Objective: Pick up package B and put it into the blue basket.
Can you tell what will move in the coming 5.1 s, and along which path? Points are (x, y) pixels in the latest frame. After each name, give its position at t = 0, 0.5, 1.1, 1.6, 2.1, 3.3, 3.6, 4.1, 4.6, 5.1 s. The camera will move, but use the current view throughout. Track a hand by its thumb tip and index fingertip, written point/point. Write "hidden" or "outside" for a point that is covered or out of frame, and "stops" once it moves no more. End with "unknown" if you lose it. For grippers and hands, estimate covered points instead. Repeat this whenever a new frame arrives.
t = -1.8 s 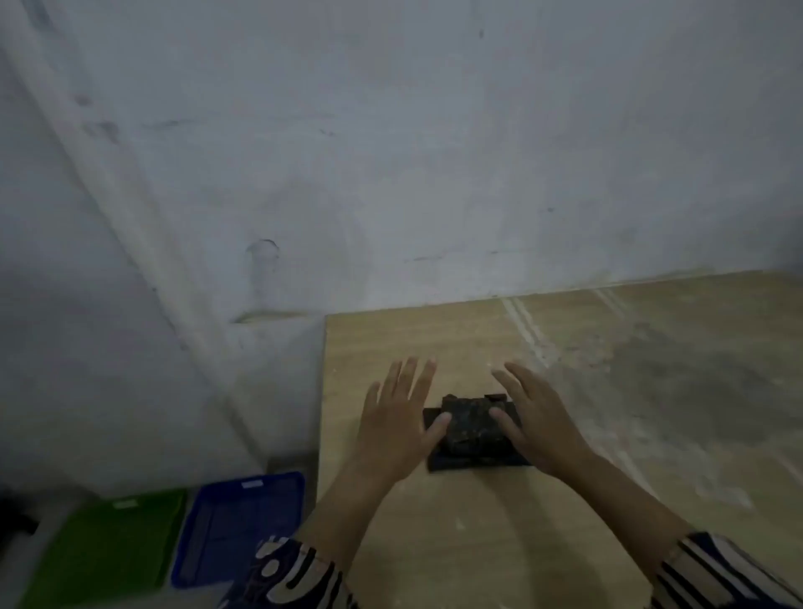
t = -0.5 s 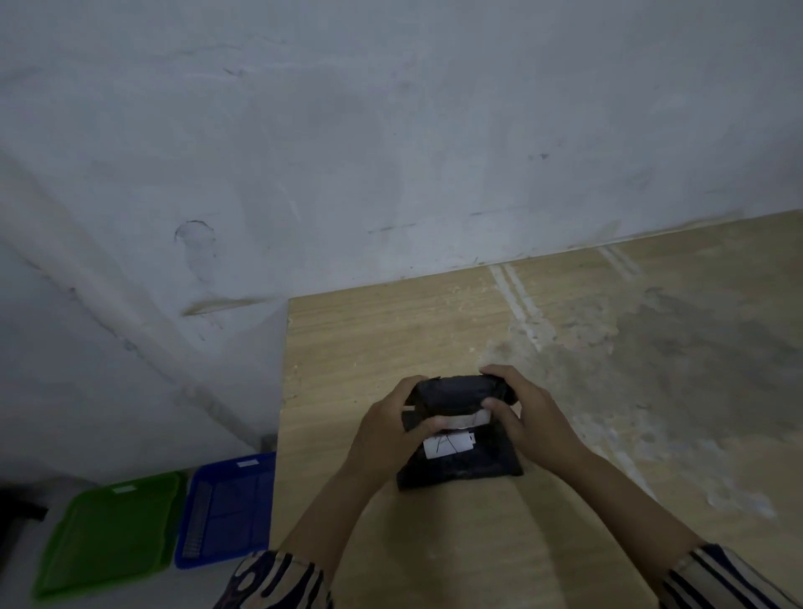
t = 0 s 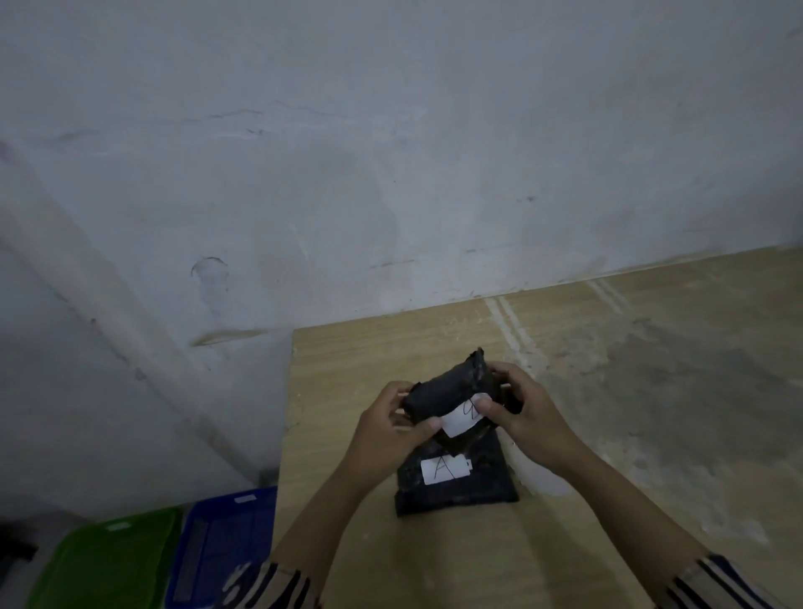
small black package labeled B: (455, 399) (455, 381) (437, 353) (436, 387) (407, 380) (60, 543) (90, 515) (175, 515) (222, 530) (221, 531)
left hand: (441, 416)/(426, 389) (442, 363)/(439, 334) (408, 363)/(384, 315) (419, 403)/(406, 336) (386, 398)/(331, 303) (14, 557)/(23, 492) (61, 518)/(65, 479) (149, 519)/(150, 499) (197, 532)/(192, 513) (204, 535)/(194, 514)
right hand: (473, 397)/(473, 366) (456, 372)/(465, 310) (465, 340)/(458, 314) (465, 353)/(455, 321) (444, 348)/(430, 319) (108, 516)/(111, 472) (122, 498)/(127, 467) (190, 503)/(193, 484) (232, 523)/(236, 509) (228, 522)/(236, 508)

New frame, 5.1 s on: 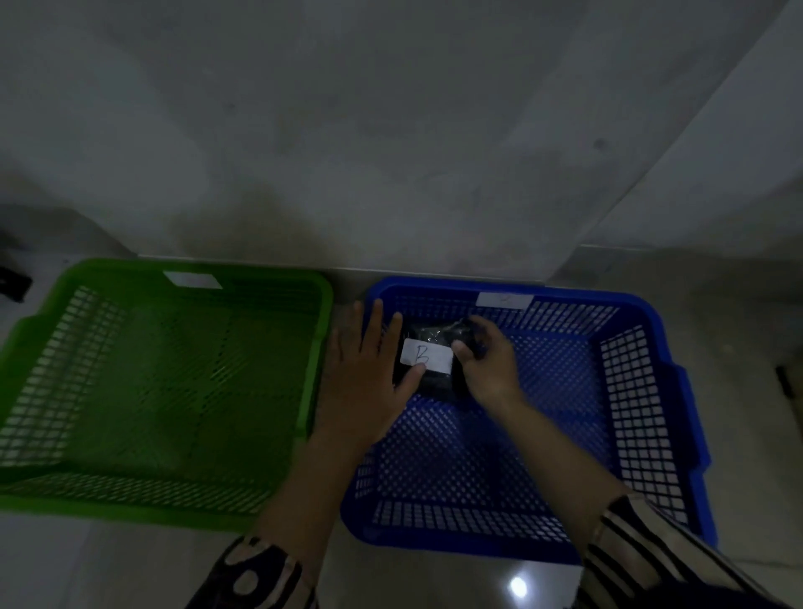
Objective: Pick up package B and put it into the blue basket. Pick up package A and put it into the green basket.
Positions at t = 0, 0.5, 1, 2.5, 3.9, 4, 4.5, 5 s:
left hand: (420, 360)/(393, 302) (419, 360)/(395, 306) (444, 357)/(388, 213) unknown
right hand: (454, 342)/(466, 316) (420, 368)/(448, 329) (599, 319)/(637, 222) unknown

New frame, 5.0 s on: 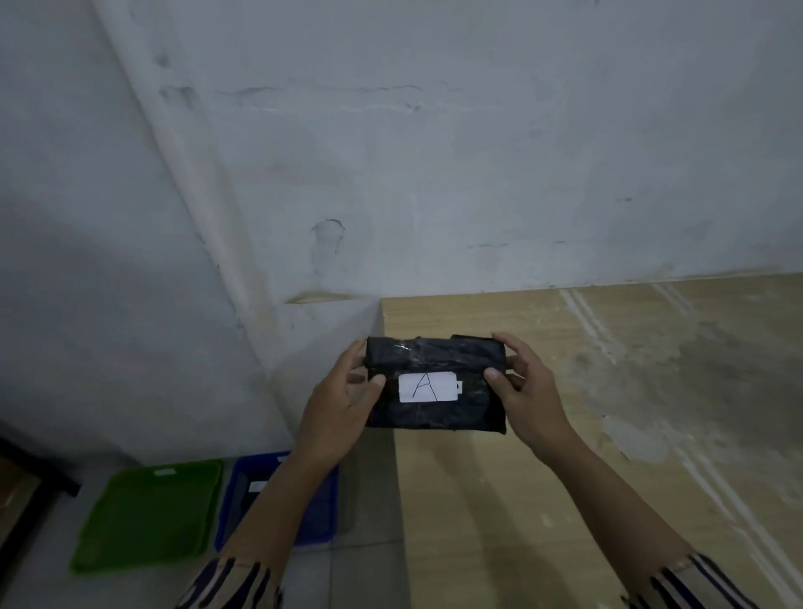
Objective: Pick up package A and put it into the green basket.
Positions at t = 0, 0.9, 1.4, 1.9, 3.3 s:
flat black package labeled A: (435, 384) (89, 423) (45, 420) (78, 449) (137, 500)
left hand: (381, 371)/(365, 331) (57, 436)/(52, 394) (43, 425)/(42, 395) (63, 456)/(71, 437) (123, 504)/(116, 486)
right hand: (488, 367)/(488, 335) (180, 400)/(184, 369) (126, 408)/(134, 383) (137, 442)/(147, 420) (148, 504)/(165, 491)

